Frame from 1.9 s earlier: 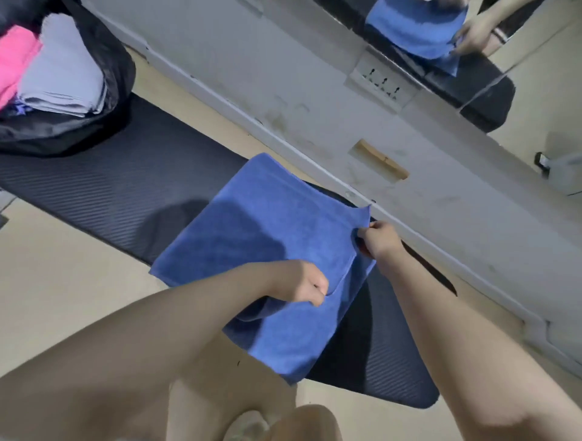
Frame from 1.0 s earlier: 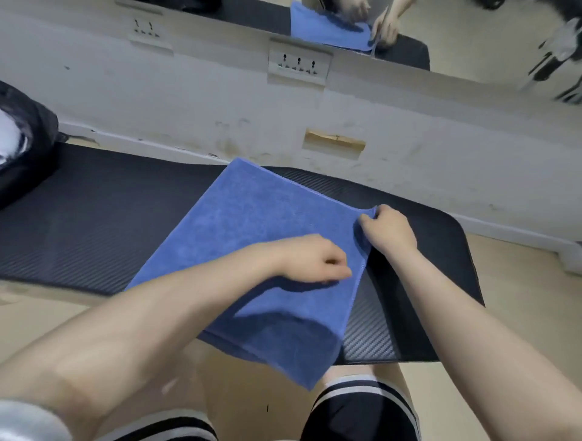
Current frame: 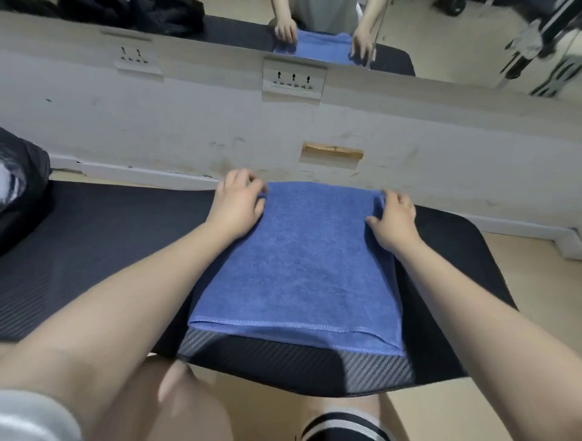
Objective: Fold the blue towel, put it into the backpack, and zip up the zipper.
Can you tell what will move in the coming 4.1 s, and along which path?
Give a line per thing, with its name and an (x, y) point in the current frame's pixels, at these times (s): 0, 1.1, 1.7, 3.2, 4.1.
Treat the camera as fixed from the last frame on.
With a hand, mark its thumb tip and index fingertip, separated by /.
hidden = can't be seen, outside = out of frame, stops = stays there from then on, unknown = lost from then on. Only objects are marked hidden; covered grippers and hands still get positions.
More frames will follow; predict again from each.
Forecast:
blue towel: (305, 264) (321, 267) (319, 273) (328, 311) (302, 272)
left hand: (260, 196)/(262, 186) (261, 309)/(249, 308) (251, 319)/(240, 318) (251, 311)/(238, 311) (280, 237)/(285, 225)
right hand: (369, 215)/(384, 192) (391, 308)/(385, 311) (386, 322)/(395, 330) (386, 311)/(398, 313) (315, 245)/(317, 224)

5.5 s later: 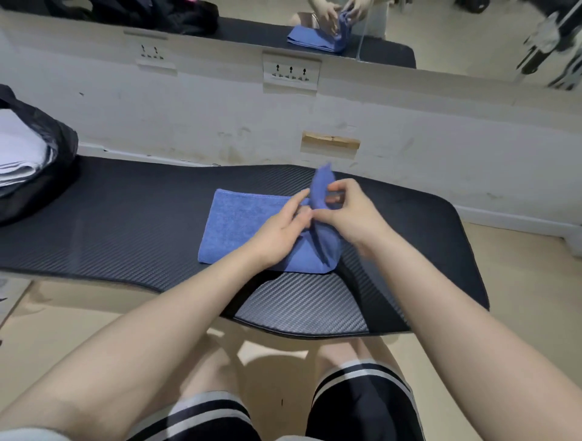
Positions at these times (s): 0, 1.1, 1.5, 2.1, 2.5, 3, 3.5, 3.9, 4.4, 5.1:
blue towel: (273, 229) (263, 229) (291, 228) (295, 227) (298, 227) (260, 233) (62, 240) outside outside outside
black Adidas backpack: (32, 159) (32, 159) (32, 159) (32, 159) (32, 159) (32, 159) (32, 159) outside outside outside
left hand: (312, 208)/(310, 193) (232, 220)/(216, 229) (285, 207)/(277, 206) (294, 285)/(301, 241) (297, 264)/(288, 228) (237, 240)/(245, 213) outside/(1, 201) outside outside outside
right hand: (311, 208)/(324, 188) (272, 248)/(292, 203) (312, 235)/(313, 199) (304, 233)/(291, 209) (315, 207)/(306, 191) (273, 260)/(258, 191) (52, 238)/(40, 219) outside outside outside

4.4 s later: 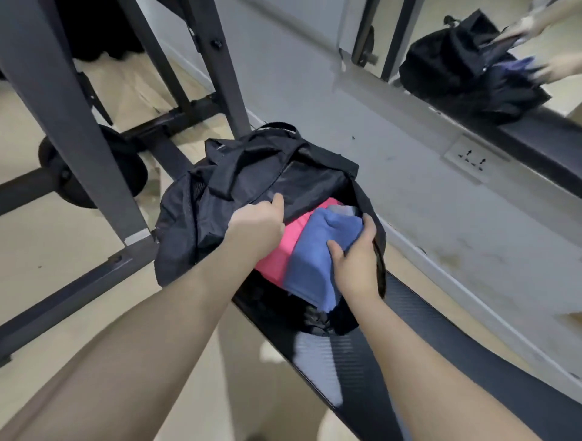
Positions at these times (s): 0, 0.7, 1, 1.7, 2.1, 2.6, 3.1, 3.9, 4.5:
blue towel: (318, 255) (335, 248) (318, 271) (318, 271) hidden hidden hidden hidden hidden
black Adidas backpack: (264, 218) (270, 222) (255, 192) (263, 140) (374, 159) (383, 223) (376, 211) (317, 209) (309, 200)
left hand: (277, 219)/(275, 186) (294, 249)/(297, 213) (265, 195)/(268, 173) (318, 166)/(303, 161) (487, 212)/(473, 177) (434, 298)/(408, 278) (396, 189)/(398, 172) (381, 191)/(366, 197) (366, 195)/(351, 197)
right hand: (334, 238)/(365, 212) (293, 272)/(296, 245) (320, 229)/(318, 228) (344, 162)/(326, 171) (437, 221)/(447, 226) (474, 297)/(457, 281) (433, 226)/(425, 210) (372, 222)/(364, 214) (378, 207)/(374, 204)

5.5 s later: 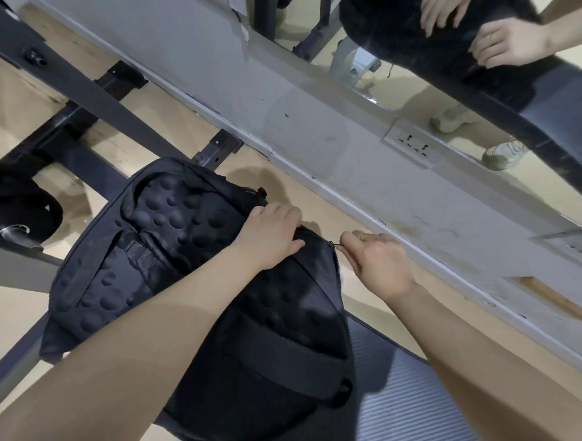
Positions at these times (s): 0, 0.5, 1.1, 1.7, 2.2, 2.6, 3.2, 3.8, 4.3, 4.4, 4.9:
black Adidas backpack: (209, 300) (209, 329) hidden hidden hidden hidden hidden hidden outside outside hidden
left hand: (306, 236)/(300, 220) (318, 209)/(301, 207) outside/(207, 375) unknown
right hand: (339, 247)/(351, 252) (348, 212)/(364, 221) unknown

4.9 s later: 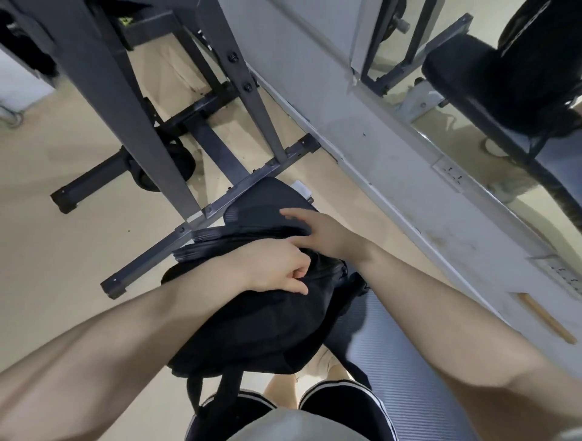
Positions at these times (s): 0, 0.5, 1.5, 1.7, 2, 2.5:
black Adidas backpack: (259, 305) (252, 309) (289, 249) (293, 258) (297, 256) (292, 255)
left hand: (311, 283)/(297, 274) (229, 260)/(218, 254) (304, 270)/(292, 268) (321, 291)/(311, 291) (254, 244)/(226, 237) (280, 271)/(268, 235)
right hand: (283, 240)/(280, 213) (298, 228)/(298, 227) (354, 239)/(348, 235) (368, 270)/(354, 262) (314, 229)/(328, 217) (284, 257)/(289, 215)

